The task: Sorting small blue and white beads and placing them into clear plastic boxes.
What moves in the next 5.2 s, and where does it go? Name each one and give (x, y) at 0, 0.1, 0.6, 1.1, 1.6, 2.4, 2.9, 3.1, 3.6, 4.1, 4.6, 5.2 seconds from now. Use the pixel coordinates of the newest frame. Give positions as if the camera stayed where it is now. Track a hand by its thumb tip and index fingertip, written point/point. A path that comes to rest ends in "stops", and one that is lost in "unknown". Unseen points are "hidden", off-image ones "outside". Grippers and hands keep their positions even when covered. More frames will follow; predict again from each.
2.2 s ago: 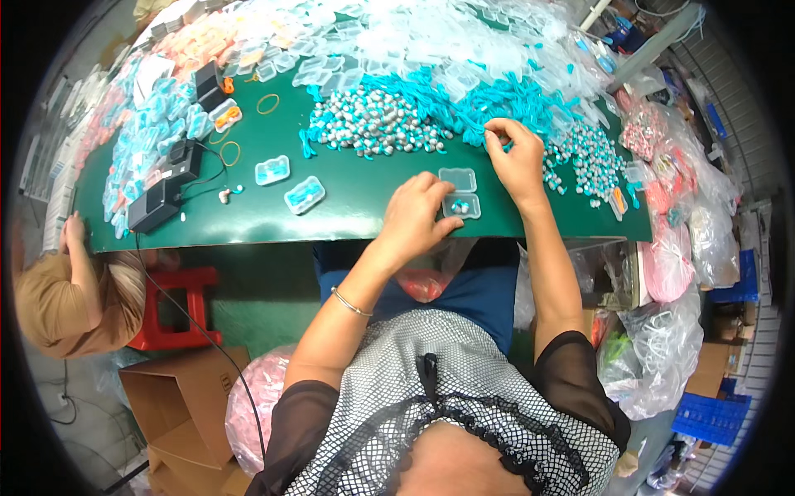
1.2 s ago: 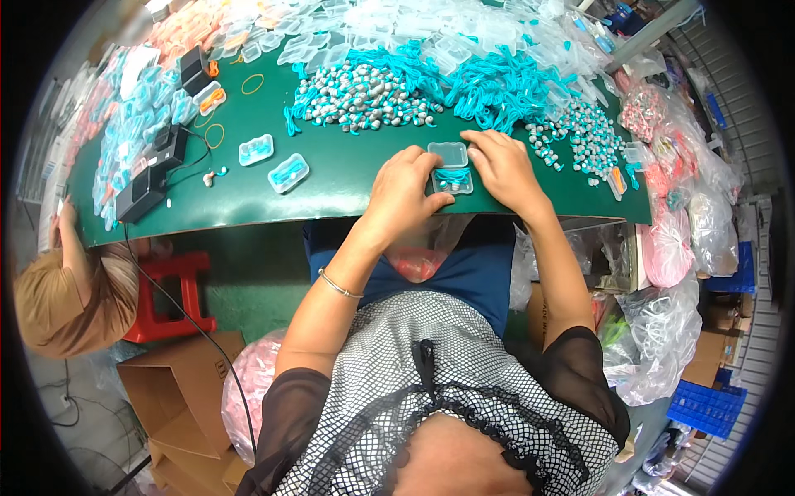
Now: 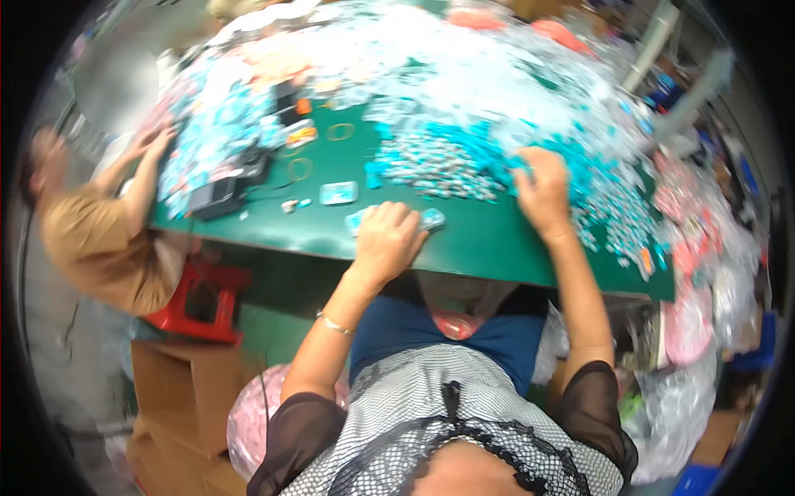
clear plastic box: (429, 219) (415, 215) (389, 211) (379, 206) (369, 202) stops
teal and silver bead: hidden hidden hidden hidden hidden hidden hidden (441, 219) (469, 236) (482, 247) stops
teal and silver bead: hidden hidden hidden hidden hidden hidden hidden (577, 212) (540, 244) (492, 250) stops
left hand: (424, 236)/(418, 221) (411, 228)/(405, 214) (393, 222)/(396, 202) (408, 211)/(405, 195) (431, 203)/(428, 194) (432, 213)/(427, 209) (433, 221)/(436, 215) (435, 220)/(438, 213) (467, 238)/(466, 232) (480, 245)/(480, 239) (482, 260)/(484, 229) (486, 259)/(485, 229)
right hand: (519, 172)/(519, 153) (535, 152)/(533, 125) (565, 124)/(560, 113) (507, 225)/(505, 218) (505, 241)/(504, 231) (498, 241)/(503, 236) (569, 223)/(572, 221) (573, 225)/(574, 223) (543, 247)/(545, 242) (493, 253)/(497, 247) (526, 184)/(525, 177) (526, 187)/(523, 180)

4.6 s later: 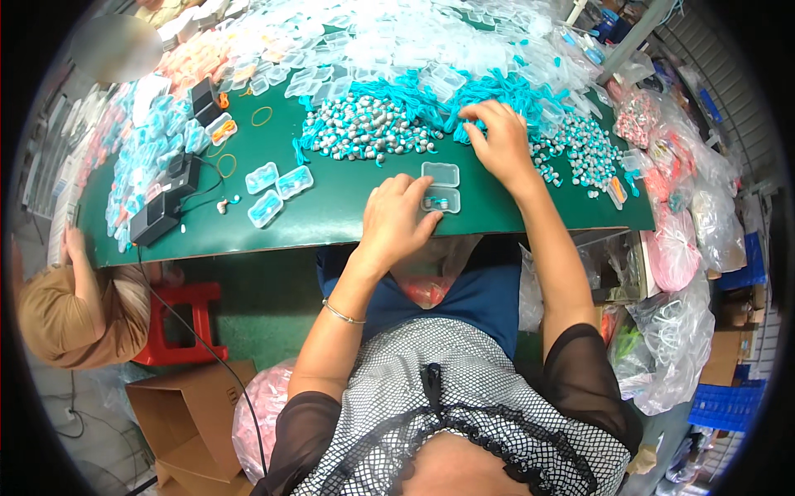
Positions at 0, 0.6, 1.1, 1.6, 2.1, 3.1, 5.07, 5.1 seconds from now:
clear plastic box: (440, 190) (440, 190) (440, 193) (440, 191) (446, 189) (367, 108) (297, 183) (297, 183)
coiled teal cord: hidden hidden (465, 134) (446, 183) (453, 197) hidden hidden hidden
left hand: (434, 215)/(429, 182) (439, 214)/(430, 181) (440, 217)/(430, 185) (442, 216)/(429, 184) (452, 214)/(437, 184) (373, 125)/(363, 108) (389, 191)/(384, 189) (389, 193)/(384, 190)
right hand: (467, 126)/(464, 118) (468, 129)/(464, 122) (469, 132)/(458, 128) (464, 187)/(460, 176) (469, 177)/(461, 164) (402, 107)/(397, 95) (320, 91)/(317, 82) (321, 92)/(318, 82)

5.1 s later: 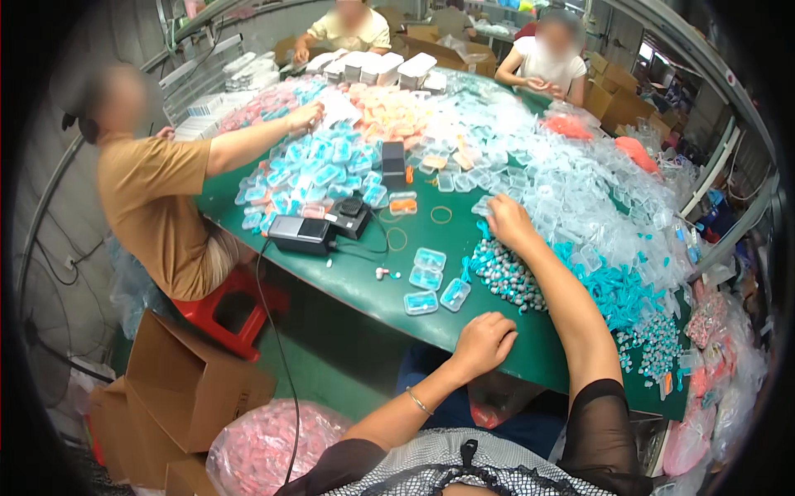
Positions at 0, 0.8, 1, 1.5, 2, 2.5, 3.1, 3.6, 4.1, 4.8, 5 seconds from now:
clear plastic box: hidden hidden (561, 262) (541, 342) (543, 358) stops
clear plastic box: hidden hidden (563, 255) (553, 333) (585, 344) (580, 371) (580, 364) stops
clear plastic box: (483, 207) (508, 229) stops
teal and silver bead: hidden hidden hidden hidden hidden hidden hidden (503, 325) (503, 328) (503, 332) (519, 343)
teal and silver bead: hidden hidden hidden hidden hidden hidden hidden hidden (618, 336) (598, 361) (582, 355)
left hand: (514, 334)/(511, 330) (515, 334)/(512, 330) (514, 332)/(515, 317) (528, 350)/(529, 336) (525, 359)/(535, 354) (532, 375)/(537, 357) (514, 308)/(518, 303) (500, 323)/(496, 320) (498, 327)/(502, 321) (495, 332)/(499, 327) (513, 345)/(516, 337)
right hand: (489, 217)/(490, 207) (614, 161)/(607, 149) (578, 251)/(571, 240) (560, 342)/(560, 332) (597, 343)/(602, 332) (588, 357)/(595, 343) (575, 362)/(579, 354) (585, 361)/(589, 355) (614, 341)/(619, 338) (595, 360)/(599, 357) (579, 360)/(585, 352)

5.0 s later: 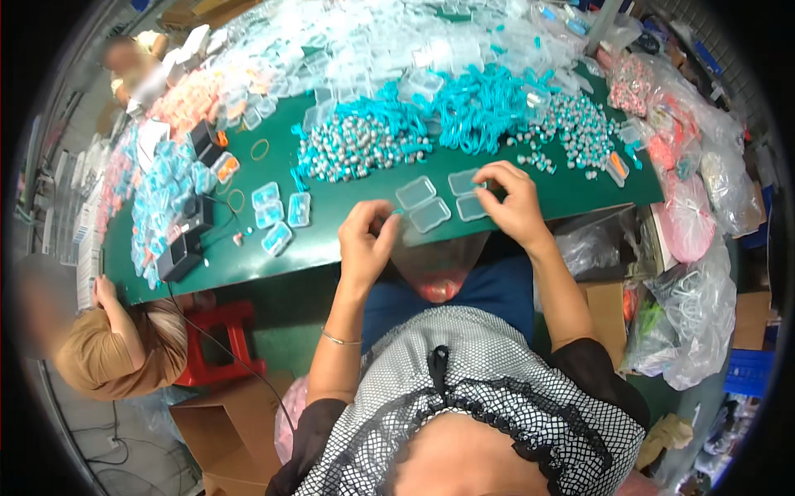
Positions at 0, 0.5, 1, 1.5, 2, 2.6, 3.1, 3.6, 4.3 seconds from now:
clear plastic box: (422, 205) (422, 205) (425, 210) (422, 211) (418, 211) (425, 219) (392, 222) (243, 181) (247, 183)
clear plastic box: (470, 195) (470, 195) (470, 195) (470, 195) (470, 195) (470, 195) (470, 195) (463, 198) (440, 202)
coiled teal cord: hidden (418, 152) (421, 151) (422, 216) (421, 218) hidden hidden hidden hidden
teal and silver bead: (397, 213) (412, 219) (427, 226) hidden hidden hidden hidden hidden hidden
teal and silver bead: (479, 186) (458, 205) (437, 224) (438, 225) (434, 225) hidden hidden hidden hidden
left hand: (394, 219)/(389, 210) (424, 228)/(417, 221) (430, 237)/(414, 207) (431, 237)/(415, 210) unknown
right hand: (480, 192)/(480, 182) (443, 219)/(439, 216) (436, 156)/(431, 147) (442, 215)/(435, 204) (440, 212)/(435, 200) (445, 224)/(434, 208) (412, 233)/(398, 208) (460, 219)/(457, 189) (432, 222)/(431, 186)

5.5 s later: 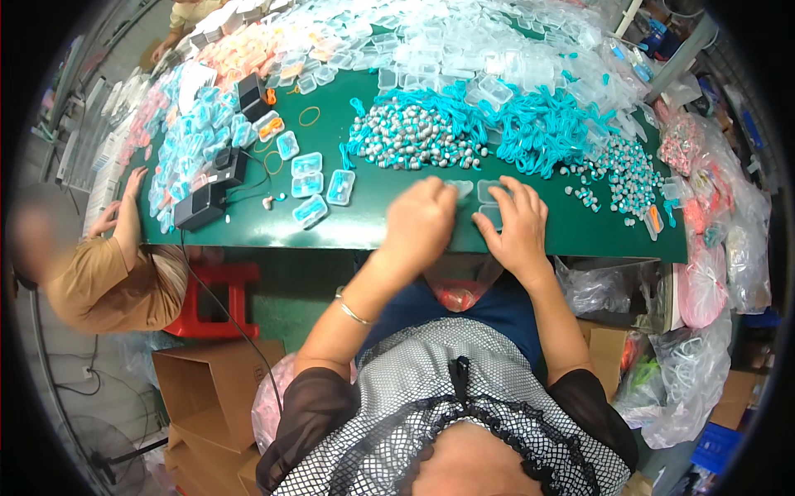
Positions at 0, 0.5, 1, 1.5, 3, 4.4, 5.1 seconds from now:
clear plastic box: (491, 203) (514, 198) stops
clear plastic box: (455, 191) (464, 210) (480, 217) (480, 217) (480, 213) (467, 217) (439, 228)
coiled teal cord: hidden hidden hidden hidden (532, 139) (468, 223) hidden
teal and silver bead: hidden hidden hidden (453, 196) (474, 228) hidden hidden
teal and silver bead: hidden hidden hidden (565, 172) (486, 230) (476, 235) hidden
left hand: (446, 210)/(453, 192) (461, 240)/(463, 214) (477, 161)/(478, 156) (450, 197)/(449, 193) (473, 238)/(469, 204) (459, 243)/(456, 205) (429, 236)/(422, 219)
right hand: (478, 218)/(494, 191) (504, 208)/(518, 184) (530, 189)/(531, 183) (567, 185)/(569, 179) (536, 145)/(528, 135) (486, 202)/(485, 187) (468, 237)/(466, 216)

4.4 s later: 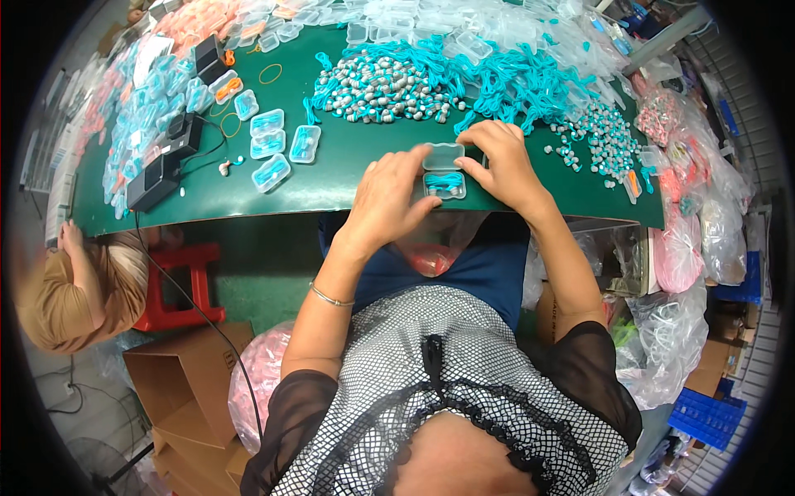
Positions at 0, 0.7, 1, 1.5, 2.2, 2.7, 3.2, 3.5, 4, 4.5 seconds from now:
clear plastic box: (499, 154) (499, 154) (479, 163) (474, 169) stops
clear plastic box: (443, 172) (414, 184) (390, 177) (351, 166) stops
coiled teal cord: (463, 123) (463, 123) (463, 123) (463, 123) (463, 123) (463, 123) (463, 123) (462, 129) (474, 174) (471, 178)
teal and silver bead: hidden hidden hidden (544, 148) (522, 162) (500, 174) (477, 181) (479, 185) hidden hidden
left hand: (435, 201)/(431, 160) (403, 194)/(394, 176) (377, 160)/(373, 144) (424, 117)/(426, 114) (436, 116)/(435, 112) (458, 182)/(461, 174) (462, 193)/(465, 172) (465, 199)/(465, 169) (464, 201)/(461, 172) (459, 198)/(458, 169)
right hand: (463, 157)/(462, 142) (445, 193)/(442, 171) (476, 184)/(479, 160) (547, 159)/(549, 153) (525, 166)/(526, 160) (506, 176)/(503, 168) (486, 162)/(482, 153) (474, 131)/(466, 117) (493, 178)/(491, 169) (484, 155)/(482, 140)

